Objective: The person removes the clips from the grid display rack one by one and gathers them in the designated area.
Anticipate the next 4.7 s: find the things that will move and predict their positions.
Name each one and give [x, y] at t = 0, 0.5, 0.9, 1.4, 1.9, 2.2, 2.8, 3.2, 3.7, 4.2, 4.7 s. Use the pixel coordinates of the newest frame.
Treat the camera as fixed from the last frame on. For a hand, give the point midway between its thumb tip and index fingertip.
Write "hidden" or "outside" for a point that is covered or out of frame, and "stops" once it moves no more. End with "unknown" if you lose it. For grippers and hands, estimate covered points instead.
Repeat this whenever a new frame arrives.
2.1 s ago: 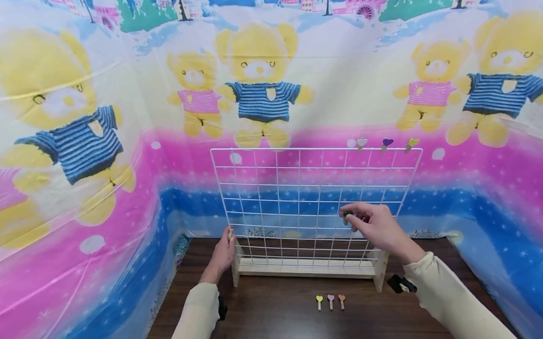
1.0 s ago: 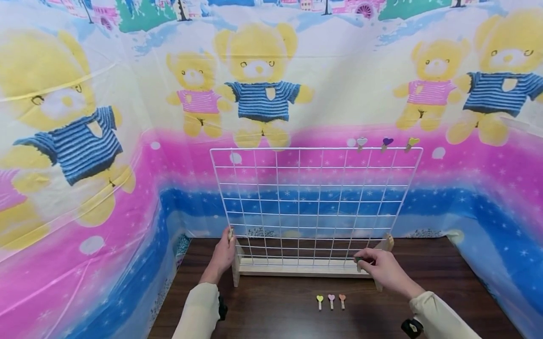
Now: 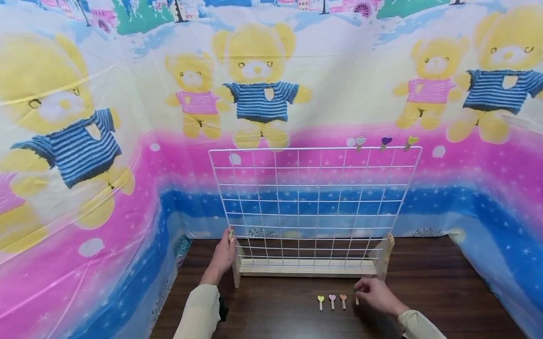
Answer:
right hand: [346, 287] [344, 290] [344, 292] [343, 292] [342, 290] [341, 291] [343, 279] [344, 265] [345, 258] [350, 250] [358, 238]

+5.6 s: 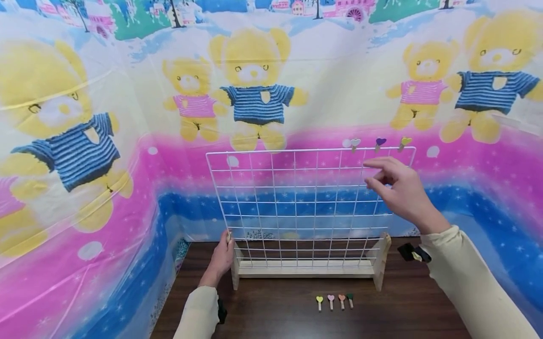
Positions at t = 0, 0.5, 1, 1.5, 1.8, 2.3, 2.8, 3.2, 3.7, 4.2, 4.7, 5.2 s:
white heart clip: [355, 143] [355, 143] [354, 143] [354, 144] [354, 145] [355, 163] [353, 217] [339, 259] [330, 293] [321, 315] [321, 322] [322, 323]
right hand: [353, 172] [343, 143] [340, 142] [340, 143] [341, 144] [342, 162] [340, 213] [326, 252] [318, 284] [311, 306] [312, 312] [313, 312]

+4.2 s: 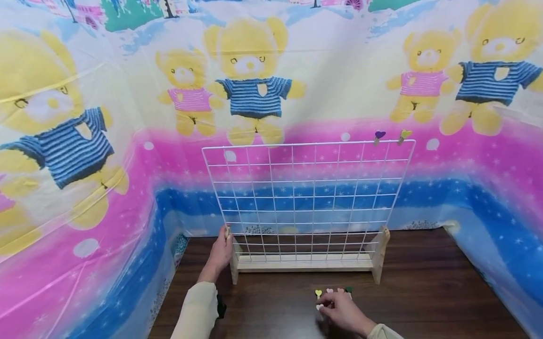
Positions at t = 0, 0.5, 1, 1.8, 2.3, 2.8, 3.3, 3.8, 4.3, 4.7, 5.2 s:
right hand: [309, 300] [310, 306] [312, 306] [312, 307] [313, 304] [329, 277] [349, 244] [363, 202] [373, 137] [363, 133] [362, 136]

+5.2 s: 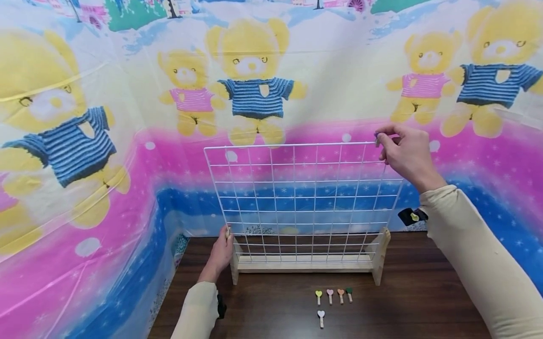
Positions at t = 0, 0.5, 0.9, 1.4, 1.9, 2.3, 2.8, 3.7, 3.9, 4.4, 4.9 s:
purple heart clip: [378, 138] [378, 132] [359, 207] [346, 261] [342, 296] [339, 317] [334, 322] [331, 318] stops
right hand: [364, 137] [367, 132] [348, 204] [334, 253] [331, 287] [328, 305] [325, 311] [322, 307] [322, 307] [327, 300] [339, 275]

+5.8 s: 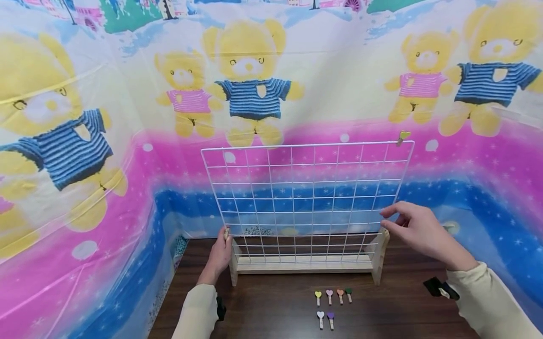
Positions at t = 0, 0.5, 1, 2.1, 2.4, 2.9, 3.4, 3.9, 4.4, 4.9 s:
yellow heart clip: [403, 137] [403, 137] [403, 137] [401, 136] [406, 135] [370, 210] [348, 263] [347, 295] [347, 314] [347, 310]
right hand: [369, 219] [377, 197] [392, 158] [385, 134] [388, 134] [354, 205] [333, 255] [333, 286] [335, 302] [336, 300]

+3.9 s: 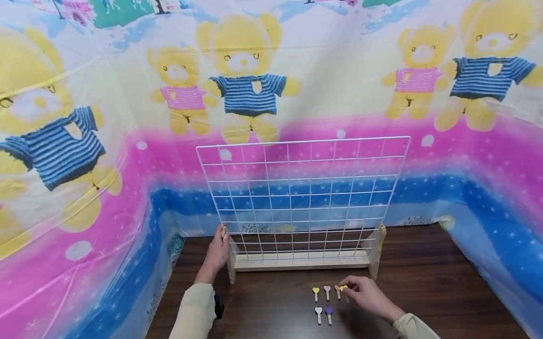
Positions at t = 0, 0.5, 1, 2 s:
yellow heart clip: [344, 291] [344, 309] [345, 306] [339, 310]
right hand: [331, 282] [333, 298] [334, 296] [329, 299]

